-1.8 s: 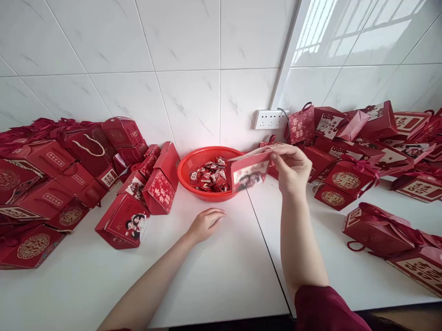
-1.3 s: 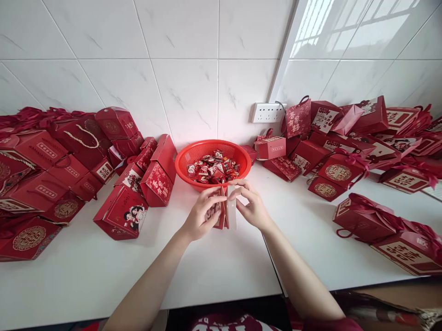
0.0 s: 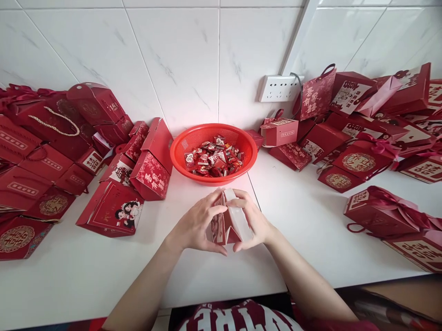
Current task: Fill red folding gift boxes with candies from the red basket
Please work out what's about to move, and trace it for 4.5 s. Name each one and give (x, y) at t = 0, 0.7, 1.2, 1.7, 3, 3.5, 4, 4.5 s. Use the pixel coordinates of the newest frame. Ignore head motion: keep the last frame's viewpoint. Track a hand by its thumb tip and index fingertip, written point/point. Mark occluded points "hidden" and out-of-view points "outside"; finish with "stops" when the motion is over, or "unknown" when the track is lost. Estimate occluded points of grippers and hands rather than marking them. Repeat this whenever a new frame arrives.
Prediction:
red gift box with cartoon couple: (225, 222) (221, 213) (220, 220) (220, 224) (216, 220) (214, 226) (213, 229) (218, 222)
left hand: (227, 254)/(227, 209) (217, 217)/(209, 212) (216, 214)/(213, 218) (215, 211)/(217, 214) (205, 213)/(212, 212) (192, 208)/(202, 223) (198, 207)/(204, 219) (200, 208)/(207, 217)
right hand: (232, 259)/(228, 205) (235, 212)/(230, 201) (235, 205)/(227, 199) (240, 209)/(225, 209) (221, 195)/(219, 202) (228, 226)/(215, 211) (223, 212)/(210, 213) (219, 160)/(215, 151)

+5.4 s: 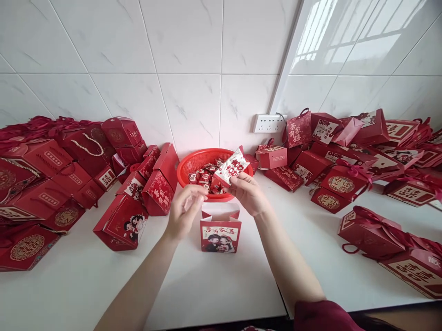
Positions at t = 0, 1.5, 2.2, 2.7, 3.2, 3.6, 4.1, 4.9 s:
red gift box with cartoon couple: (220, 233) (220, 233) (220, 233) (221, 230) (221, 229) (224, 224) stops
white and red candy packet: (232, 167) (213, 180) (221, 184) (221, 198) (218, 216) stops
left hand: (204, 200)/(208, 196) (216, 190)/(218, 183) (220, 202)/(219, 187) (216, 227)/(221, 217) (213, 232)/(222, 212) (219, 230)/(228, 213) (217, 227)/(225, 216) (221, 224)/(227, 218)
right hand: (230, 177)/(227, 175) (216, 191)/(215, 188) (225, 192)/(227, 189) (231, 200)/(230, 199) (233, 198)/(229, 197) (231, 178)/(228, 180) (207, 192)/(209, 190) (217, 178)/(217, 168)

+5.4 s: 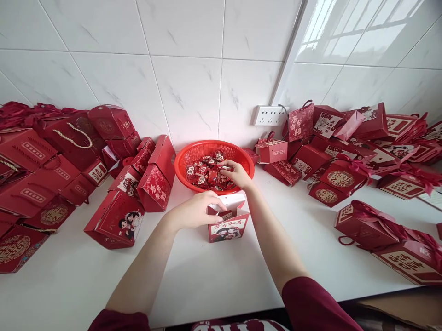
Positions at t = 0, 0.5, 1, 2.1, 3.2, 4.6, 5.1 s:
red gift box with cartoon couple: (228, 221) (227, 221) (227, 221) (227, 221) (232, 229) (221, 221) (221, 224)
red candy packet with round picture: (222, 169) (227, 167) (216, 183) (224, 187) (230, 215) hidden hidden
left hand: (222, 220)/(227, 214) (217, 184)/(214, 185) (215, 183)/(213, 189) (226, 200)/(221, 209) (224, 236)/(229, 215) (207, 227)/(216, 214) (204, 226)/(218, 218)
right hand: (221, 171)/(218, 166) (228, 164)/(225, 168) (218, 184)/(221, 192) (226, 178)/(235, 193) (232, 209)/(228, 208) (212, 184)/(213, 180) (216, 185)/(218, 181)

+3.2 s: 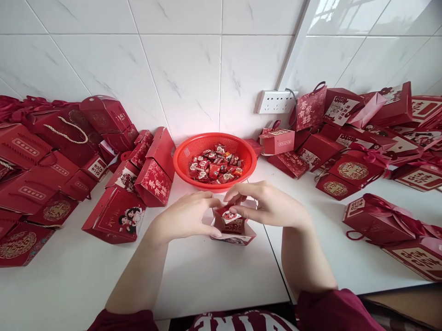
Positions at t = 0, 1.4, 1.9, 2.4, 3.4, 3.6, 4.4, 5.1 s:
red gift box with cartoon couple: (233, 227) (222, 219) (221, 221) (222, 221) (221, 212) (221, 212) (224, 206) (226, 219)
red candy packet with white label: hidden hidden hidden hidden (225, 181) (219, 195) (227, 248) (275, 202)
left hand: (224, 235)/(230, 213) (207, 225)/(216, 212) (203, 225)/(218, 215) (207, 226)/(212, 224) (215, 186)/(213, 193) (211, 183)/(208, 192) (217, 211)/(214, 217) (224, 227)/(212, 221)
right hand: (233, 208)/(228, 208) (213, 178)/(214, 174) (217, 179)/(219, 175) (217, 177)/(218, 173) (227, 185)/(228, 184) (223, 204)/(229, 206) (233, 245)/(232, 241) (280, 209)/(278, 197)

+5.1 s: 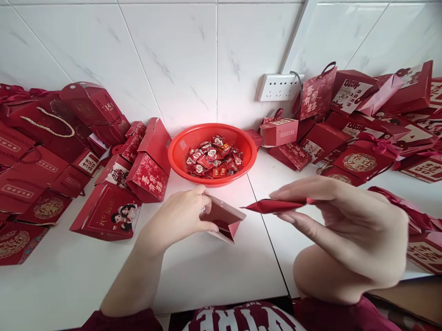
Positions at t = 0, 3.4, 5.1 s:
red gift box with cartoon couple: (222, 218) (217, 208) (170, 207)
left hand: (220, 226)/(207, 220) (207, 198)/(190, 201) (135, 200)/(119, 226)
right hand: (282, 212)/(280, 200) (221, 195)/(232, 202) (246, 205)/(236, 204)

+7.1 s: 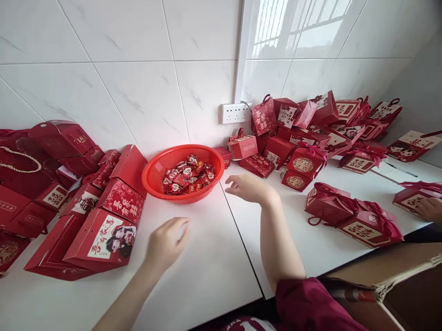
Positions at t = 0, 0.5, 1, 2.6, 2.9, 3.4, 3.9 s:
red floral folding gift box: (257, 165) (257, 165) (252, 160) (196, 221) (191, 214) (186, 215) (188, 217)
left hand: (184, 230)/(187, 223) (211, 231)/(214, 215) (211, 231)/(213, 215) (188, 236)/(192, 239) (186, 228)/(183, 230) (180, 229)/(175, 228) (182, 216)/(180, 220)
right hand: (227, 190)/(225, 186) (262, 165)/(263, 166) (265, 163)/(263, 159) (197, 202)/(192, 208) (195, 206)/(192, 211) (194, 203)/(185, 206) unknown

